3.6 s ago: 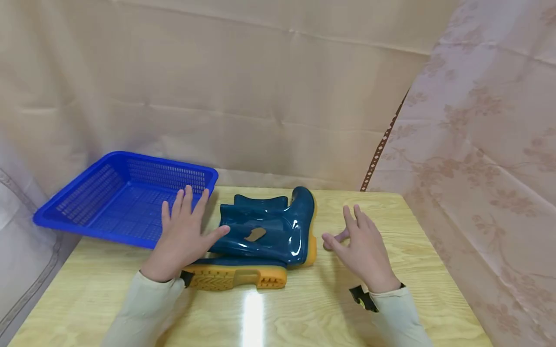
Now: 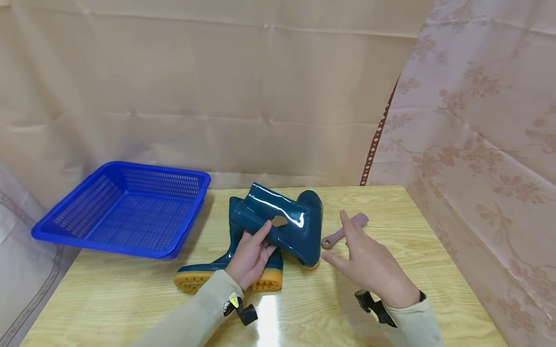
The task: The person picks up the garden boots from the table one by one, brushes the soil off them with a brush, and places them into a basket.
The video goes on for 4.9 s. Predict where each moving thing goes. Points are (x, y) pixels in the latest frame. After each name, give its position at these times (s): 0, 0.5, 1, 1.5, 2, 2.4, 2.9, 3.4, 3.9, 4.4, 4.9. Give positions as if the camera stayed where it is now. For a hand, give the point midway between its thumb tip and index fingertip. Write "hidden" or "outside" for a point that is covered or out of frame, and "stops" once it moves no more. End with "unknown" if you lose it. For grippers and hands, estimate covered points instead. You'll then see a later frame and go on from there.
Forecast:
teal rubber boot with yellow sole: (285, 223) (284, 212) (286, 192) (275, 204) (272, 203) (274, 203) (273, 203) (272, 203) stops
mauve scrub brush: (346, 230) (346, 230) (346, 230) (346, 230) (346, 230) (346, 228) (352, 223) (344, 172) (302, 201) (280, 209) (289, 211)
brown clump of soil: (279, 221) (280, 205) (287, 181) (270, 199) (266, 199) (266, 202) (265, 203) (264, 203) (263, 200) stops
left hand: (266, 217) (269, 201) (276, 167) (259, 177) (251, 196) (251, 203) stops
right hand: (331, 230) (333, 231) (331, 231) (328, 233) (339, 241) (344, 234) (356, 235) (348, 185) (315, 213) (294, 217) (301, 218)

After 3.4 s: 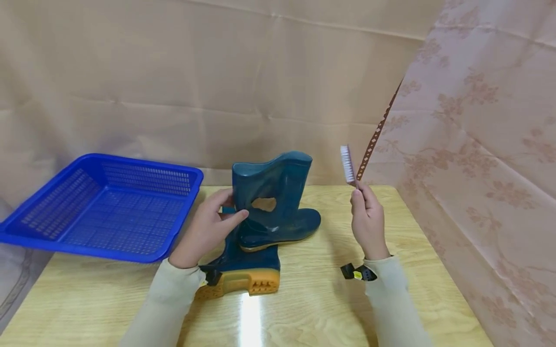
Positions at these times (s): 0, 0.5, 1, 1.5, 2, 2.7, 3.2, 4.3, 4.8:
mauve scrub brush: (351, 175) (310, 207) (288, 215) (296, 217) (286, 218) (285, 219) (292, 218) (294, 219) (285, 219)
right hand: (352, 188) (320, 217) (299, 221) (305, 222) (296, 223) (297, 222) (301, 222) (303, 223) (296, 223)

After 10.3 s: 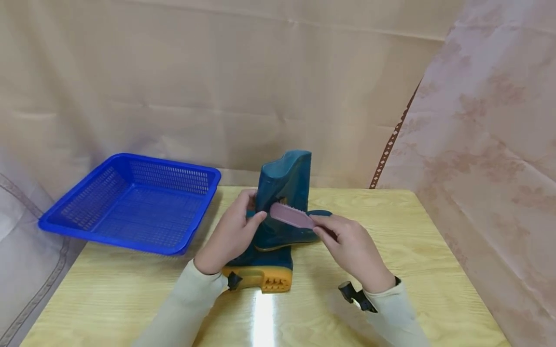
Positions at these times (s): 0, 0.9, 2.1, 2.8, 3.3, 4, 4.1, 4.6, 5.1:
mauve scrub brush: (302, 221) (309, 221) (307, 219) (318, 216) (309, 219) (318, 217) (320, 217) (328, 215) (322, 210)
brown clump of soil: (282, 200) (285, 201) (289, 200) (296, 196) (293, 201) (301, 199) (302, 198) (306, 196) hidden
right hand: (311, 226) (318, 226) (315, 223) (326, 221) (318, 223) (327, 222) (329, 222) (336, 223) (332, 218)

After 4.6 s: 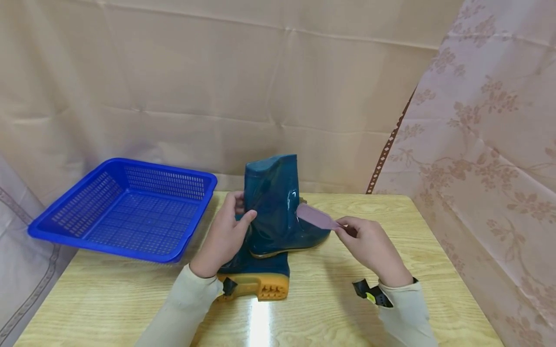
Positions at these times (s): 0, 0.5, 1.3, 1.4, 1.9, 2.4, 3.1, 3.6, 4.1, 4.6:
mauve scrub brush: (325, 221) (319, 215) (309, 225) (312, 226) (303, 220) (310, 228) (299, 217) (312, 227) (304, 214) (306, 227)
left hand: (253, 202) (257, 205) (263, 211) (262, 210) (264, 213) (263, 213) (261, 211) (258, 209) (262, 211) (263, 212)
right hand: (333, 229) (329, 224) (319, 233) (322, 234) (316, 229) (323, 238) (313, 230) (323, 237) (316, 225) (317, 238)

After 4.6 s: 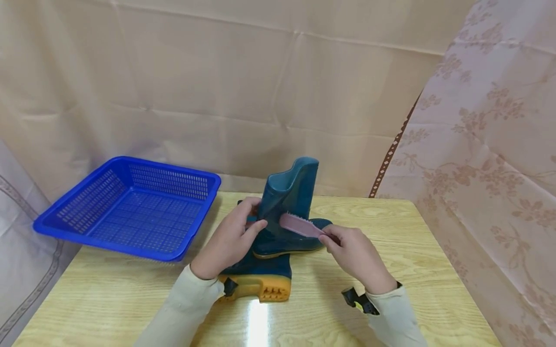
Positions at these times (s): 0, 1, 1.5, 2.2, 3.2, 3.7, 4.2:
teal rubber boot with yellow sole: (287, 209) (287, 212) (290, 209) (275, 200) (288, 216) hidden hidden
mauve scrub brush: (309, 229) (327, 205) (327, 206) (323, 210) (324, 216) (319, 218) (335, 214)
left hand: (267, 213) (267, 214) (267, 205) (259, 210) (277, 203) unknown
right hand: (320, 240) (334, 226) (334, 224) (332, 228) (331, 231) (328, 233) (338, 225)

